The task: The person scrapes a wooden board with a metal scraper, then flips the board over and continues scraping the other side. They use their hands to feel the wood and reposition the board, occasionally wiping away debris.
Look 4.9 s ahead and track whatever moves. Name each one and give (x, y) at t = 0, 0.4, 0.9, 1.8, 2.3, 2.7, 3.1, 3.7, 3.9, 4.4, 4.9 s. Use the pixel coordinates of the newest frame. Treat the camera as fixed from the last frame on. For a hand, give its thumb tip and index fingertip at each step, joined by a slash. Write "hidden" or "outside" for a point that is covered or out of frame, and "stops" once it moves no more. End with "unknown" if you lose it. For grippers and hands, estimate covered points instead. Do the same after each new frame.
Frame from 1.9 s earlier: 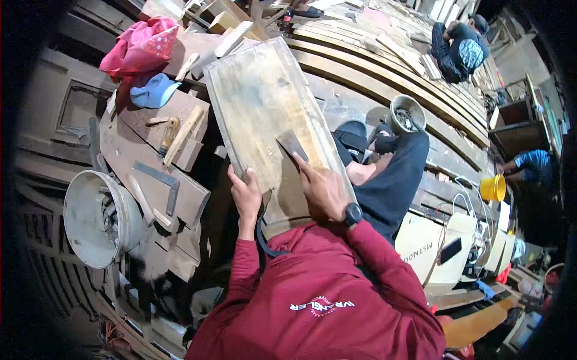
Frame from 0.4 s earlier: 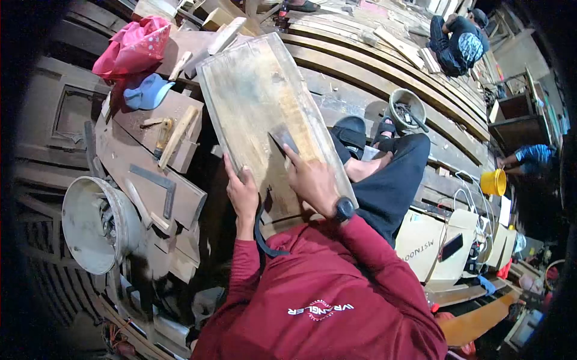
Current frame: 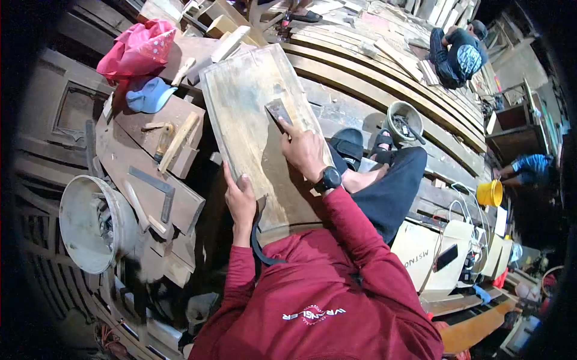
metal scraper: (280, 115) (293, 146) (285, 126) (271, 104) (264, 73) (292, 179) (297, 183) (304, 201) (296, 188) (302, 203) (294, 197)
right hand: (287, 139)/(283, 122) (300, 165)/(296, 151) (289, 142)/(287, 129) (274, 117)/(272, 107) (269, 86)/(266, 84) (300, 205)/(293, 181) (305, 210)/(300, 187) (311, 224)/(304, 202) (303, 215)/(298, 191) (309, 229)/(303, 204) (303, 221)/(296, 198)

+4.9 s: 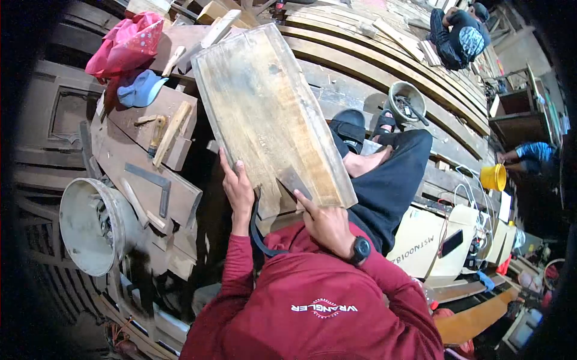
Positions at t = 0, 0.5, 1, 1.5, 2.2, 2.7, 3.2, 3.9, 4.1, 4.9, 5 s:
wooden board: (267, 121) (268, 120) (281, 133) (280, 135) (274, 127) (266, 125) (269, 124) (267, 119) stops
metal scraper: (294, 184) (293, 179) (304, 183) (310, 169) (303, 181) (300, 182) (298, 181) (278, 153) (268, 141) (294, 173) (285, 154)
right hand: (304, 210)/(296, 185) (303, 206)/(293, 181) (308, 213)/(304, 184) (310, 200)/(309, 172) (308, 203)/(304, 184) (306, 203)/(300, 182) (305, 205)/(298, 184) (292, 186)/(282, 157) (280, 174)/(271, 143) (303, 200)/(294, 172) (296, 186)/(287, 158)

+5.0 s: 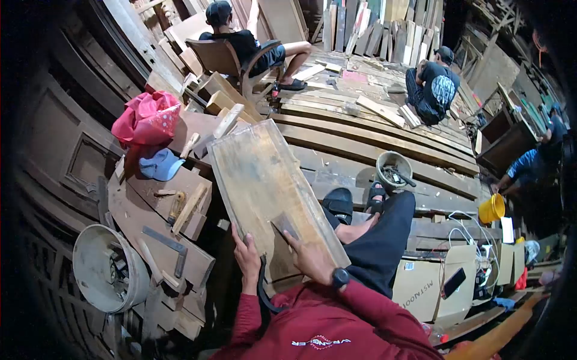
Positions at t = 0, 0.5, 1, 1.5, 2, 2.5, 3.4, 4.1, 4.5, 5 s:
metal scraper: (285, 228) (291, 230) (295, 236) (296, 238) (297, 237) (294, 235) (310, 209) (284, 223) (266, 204) (270, 215)
left hand: (248, 236)/(234, 224) (249, 236)/(234, 223) (249, 236)/(234, 224) (250, 236)/(234, 225) (249, 236)/(234, 225) (250, 235)/(234, 224) (261, 230)/(252, 218) (259, 233)/(248, 223) (253, 233)/(245, 225) (253, 234)/(246, 225)
right hand: (296, 253)/(287, 231) (301, 254)/(293, 233) (303, 257)/(296, 236) (305, 259)/(298, 239) (304, 258)/(297, 237) (301, 255)/(294, 236) (313, 234)/(310, 214) (292, 242)/(284, 224) (279, 229)/(269, 206) (283, 233)/(272, 215)

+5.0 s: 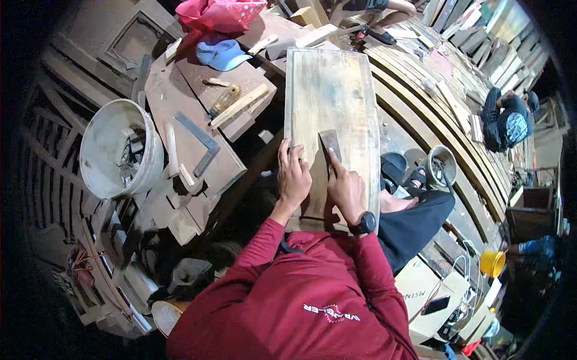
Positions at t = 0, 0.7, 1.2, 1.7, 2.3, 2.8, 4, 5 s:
wooden board: (332, 135) (337, 134) (337, 134) (337, 134) (337, 134) (337, 134) (337, 134) (340, 148)
metal scraper: (331, 147) (336, 170) (338, 170) (337, 169) (353, 184) (354, 187) (338, 153) (343, 168)
left hand: (303, 159)/(301, 147) (243, 201)/(252, 203) (261, 164)/(262, 179) (255, 168)/(264, 186) (511, 215)/(529, 187) (505, 180)/(513, 176) (419, 65)/outside (302, 147)/(286, 132)
right hand: (335, 173)/(333, 148) (337, 196)/(337, 175) (340, 194)/(338, 174) (339, 194)/(339, 175) (349, 211)/(356, 184) (352, 207)/(354, 182) (339, 178)/(338, 158) (338, 195)/(342, 168)

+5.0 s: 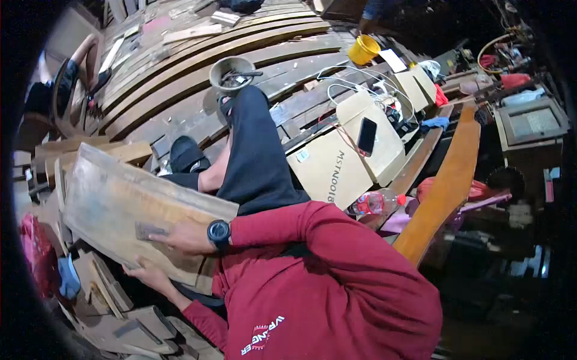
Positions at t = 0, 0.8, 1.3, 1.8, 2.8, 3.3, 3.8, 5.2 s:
wooden board: (144, 214) (143, 215) (142, 217) (131, 217) (137, 216) stops
metal scraper: (151, 233) (188, 238) (178, 237) (167, 244) (141, 235) (141, 234) (146, 235) (151, 243)
left hand: (135, 256)/(123, 263) (131, 260)/(121, 262) (132, 261)/(122, 264) (131, 263)/(120, 265) outside/(181, 349) (230, 330)/(234, 321) unknown
right hand: (177, 244)/(150, 234) (212, 256)/(187, 242) (202, 253)/(179, 241) (193, 253)/(169, 246) (163, 242)/(144, 236) (168, 243)/(145, 238) (169, 244)/(144, 236) (174, 242)/(155, 239)

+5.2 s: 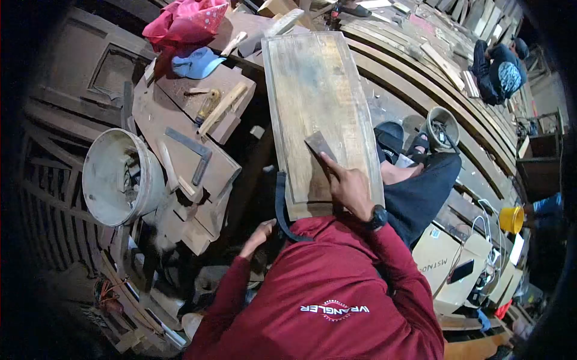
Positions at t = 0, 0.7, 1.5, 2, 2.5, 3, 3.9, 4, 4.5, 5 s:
wooden board: (320, 121) (320, 120) (322, 120) (317, 118) (315, 121) (303, 122) (307, 122) stops
metal scraper: (320, 148) (329, 130) (341, 145) (352, 153) (369, 136) (354, 145) (331, 136) (325, 134) (327, 132) (333, 145)
left hand: (273, 224)/(277, 226) (273, 125)/(260, 117) (316, 74)/(307, 60) (274, 86)/(260, 84) (271, 104)/(273, 112) (261, 107)/(251, 107) (283, 76)/(267, 65) (284, 76)/(268, 65) (287, 75)/(271, 65) (299, 61)/(301, 57)
right hand: (335, 171)/(327, 152) (333, 160)/(331, 135) (344, 171)/(342, 149) (358, 176)/(361, 160) (374, 150)/(377, 155) (360, 162)/(366, 162) (339, 164)/(339, 147) (334, 162)/(334, 143) (337, 165)/(336, 140) (340, 180)/(341, 155)

